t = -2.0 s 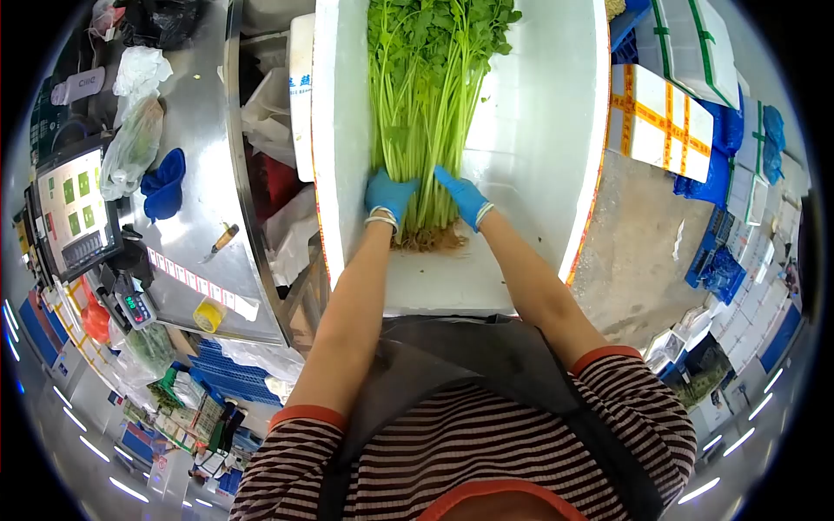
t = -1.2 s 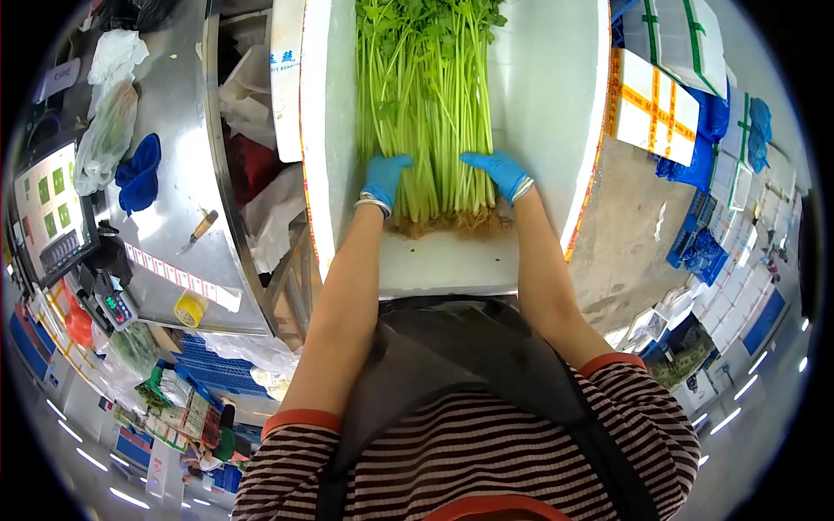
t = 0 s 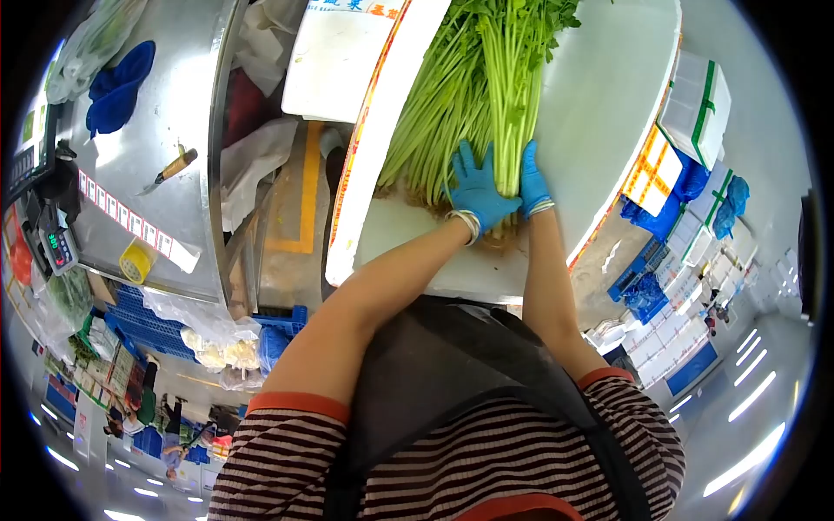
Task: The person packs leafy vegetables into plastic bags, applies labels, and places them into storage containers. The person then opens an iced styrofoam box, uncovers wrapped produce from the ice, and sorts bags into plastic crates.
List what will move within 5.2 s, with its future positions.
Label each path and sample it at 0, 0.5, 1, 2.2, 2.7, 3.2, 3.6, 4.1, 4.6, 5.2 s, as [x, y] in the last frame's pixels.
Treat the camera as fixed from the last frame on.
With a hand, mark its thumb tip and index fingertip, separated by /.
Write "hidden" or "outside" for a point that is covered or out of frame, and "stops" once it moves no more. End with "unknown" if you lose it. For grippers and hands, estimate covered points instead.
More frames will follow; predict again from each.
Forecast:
bunch of celery: [482, 98] [481, 91] [477, 92] [483, 87] [476, 77] [486, 77] [484, 74] [489, 83] [480, 83] [480, 75]
left hand: [521, 202]/[486, 147] [512, 210]/[508, 182] [499, 222]/[497, 212] [473, 167]/[477, 168] [443, 168]/[445, 169] [413, 147]/[410, 141] [418, 128]/[406, 111] [426, 138]/[431, 136] [419, 151]/[391, 142] [449, 136]/[417, 126]
right hand: [528, 142]/[503, 147] [444, 137]/[448, 143] [450, 143]/[463, 147] [624, 200]/[602, 199] unknown

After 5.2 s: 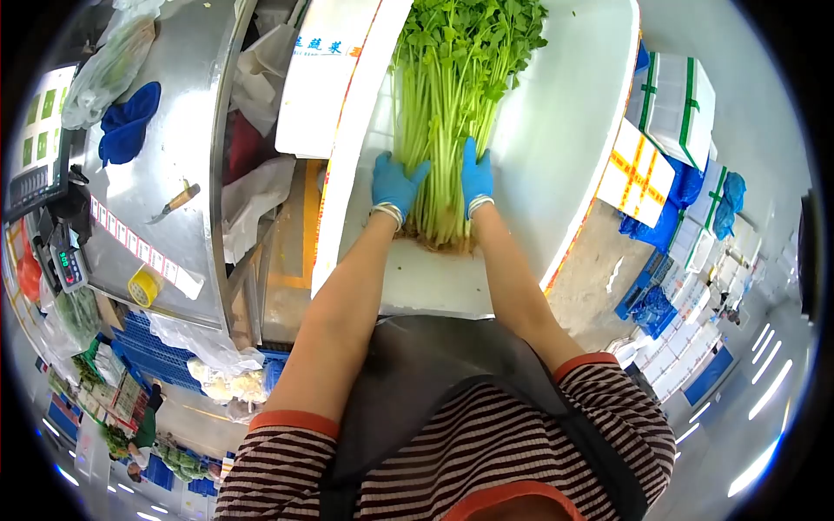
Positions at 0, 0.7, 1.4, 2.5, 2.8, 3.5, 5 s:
bunch of celery: [451, 104] [458, 114] [430, 181] [453, 266] [443, 273] [438, 249] [430, 202]
left hand: [425, 166]/[397, 158] [472, 177]/[464, 153] [482, 332]/[455, 249] [291, 306]/[304, 289] [369, 351]/[346, 296] [333, 336]/[331, 322] [306, 304]/[311, 289]
right hand: [467, 142]/[487, 151] [493, 135]/[453, 138] [436, 245]/[413, 224] [615, 295]/[632, 272] [472, 344]/[472, 333] [482, 356]/[499, 334] [379, 246]/[368, 228]

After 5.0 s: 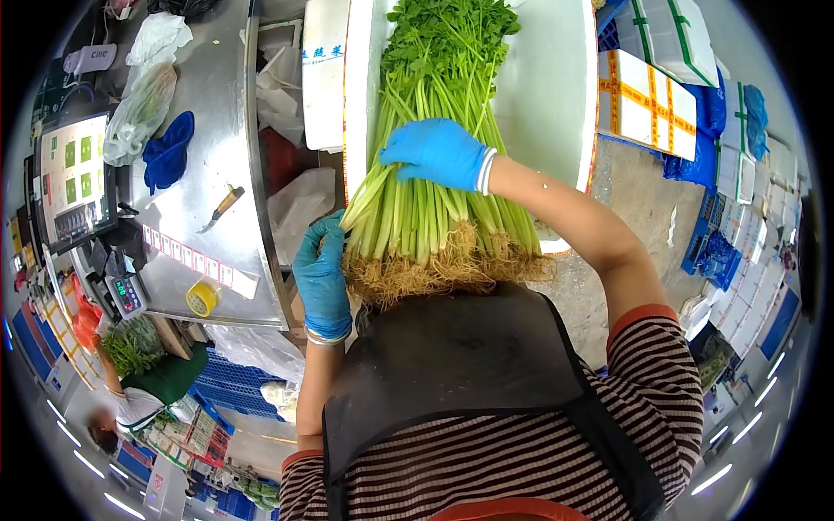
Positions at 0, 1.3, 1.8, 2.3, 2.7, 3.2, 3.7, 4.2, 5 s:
bunch of celery: [440, 130] [440, 120] [440, 120] [440, 120] [446, 132] [454, 147] [488, 143] [475, 140] [464, 138]
single leafy celery stalk: [369, 189] [443, 262] outside hidden hidden hidden hidden hidden hidden
left hand: [338, 230]/[343, 218] [453, 250]/[465, 220] [360, 195]/[325, 166] [362, 225]/[335, 190] [441, 130]/[382, 120] [405, 156]/[398, 148] [456, 144]/[482, 104] [444, 240]/[491, 230] [450, 240]/[495, 229]
right hand: [401, 173]/[387, 159] [529, 330]/[504, 332] unknown

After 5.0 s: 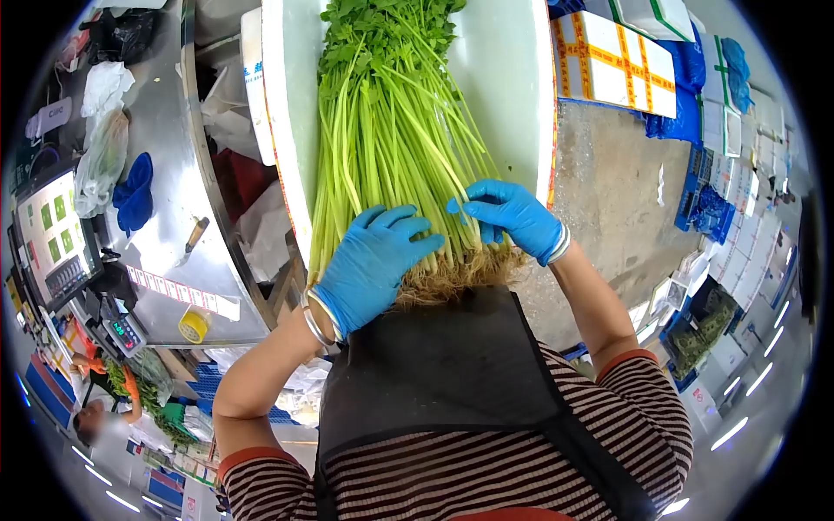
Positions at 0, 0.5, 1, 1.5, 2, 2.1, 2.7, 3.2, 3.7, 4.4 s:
bunch of celery: [391, 146] [418, 153] [401, 141] [412, 132] [404, 126] [399, 126] [425, 104] [385, 49] [271, 163] outside
left hand: [391, 258]/[440, 239] [336, 153]/[337, 120] [364, 115]/[329, 147] [378, 121]/[342, 140] [369, 117]/[353, 149] [378, 127]/[368, 154] [381, 131]/[378, 111] [352, 162]/[321, 48] [379, 204]/[268, 150] [365, 496]/[351, 511]
right hand: [467, 206]/[462, 208] [485, 106]/[506, 98] [453, 111]/[435, 133] [466, 92]/[480, 102] [441, 90]/[407, 124] [410, 105]/[400, 132] [463, 95]/[429, 105] [454, 86]/[382, 68] [317, 188]/[271, 145] [318, 454]/[286, 429]

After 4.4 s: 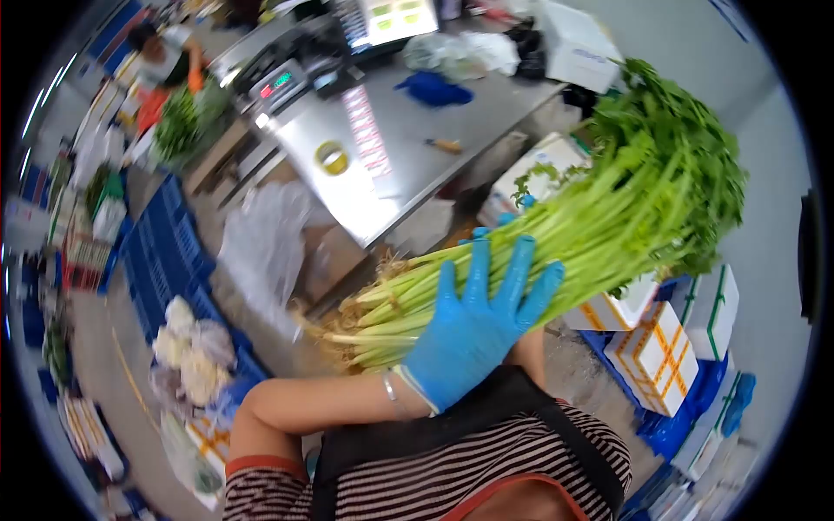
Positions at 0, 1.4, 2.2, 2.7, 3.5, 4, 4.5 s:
bunch of celery: [560, 247] [363, 238] [259, 191] [297, 173] [254, 170] [251, 158] [231, 148]
large clear plastic bag: [265, 247] [257, 221] [164, 250] [181, 257] [156, 249] [162, 268] [175, 253]
left hand: [512, 310]/[548, 266] [205, 237]/[202, 232] [110, 277]/[122, 247] [140, 308]/[157, 294] [101, 239]/[106, 226] [113, 285]/[126, 273] [133, 186]/[144, 181]
right hand: [519, 234]/[507, 204] [374, 287]/[389, 277] [334, 179]/[334, 148] [317, 199]/[330, 175] [267, 202]/[275, 181] [248, 204]/[254, 183] [282, 226]/[272, 206]

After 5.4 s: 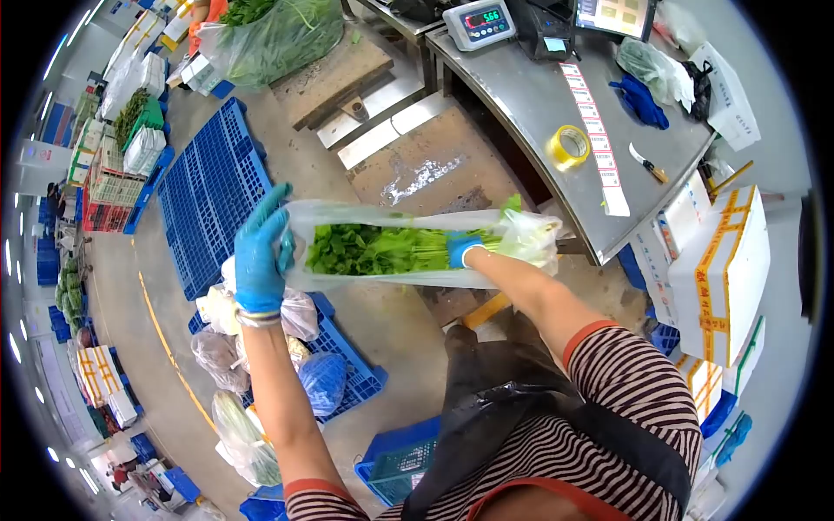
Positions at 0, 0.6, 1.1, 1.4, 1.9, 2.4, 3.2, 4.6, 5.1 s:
bunch of celery: [404, 249] [436, 253] [436, 253] [436, 253] [436, 253] [436, 253] [436, 253] [469, 264] [458, 265]
large clear plastic bag: [410, 247] [439, 257] [439, 256] [439, 256] [439, 256] [439, 256] [439, 256] [460, 255] [461, 258]
thin bare celery stalk: hidden hidden [484, 213] [481, 210] [570, 172] [556, 192] [744, 240] hidden hidden
leafy celery sprig: hidden hidden hidden hidden hidden [406, 279] [757, 191] hidden hidden
left hand: [283, 211]/[289, 190] [350, 226]/[331, 200] [337, 317]/[312, 306] [437, 322]/[429, 304] [482, 249]/[477, 248] [415, 255]/[423, 249] [451, 306]/[453, 285] [529, 311]/[530, 309] [530, 310]/[530, 306]
right hand: [451, 262]/[450, 247] [491, 263]/[489, 253] [513, 218]/[512, 216] [511, 215]/[510, 212] [587, 214]/[582, 212] [547, 242]/[533, 239] [798, 223]/[780, 214] [534, 242]/[529, 231] [537, 268]/[542, 260]

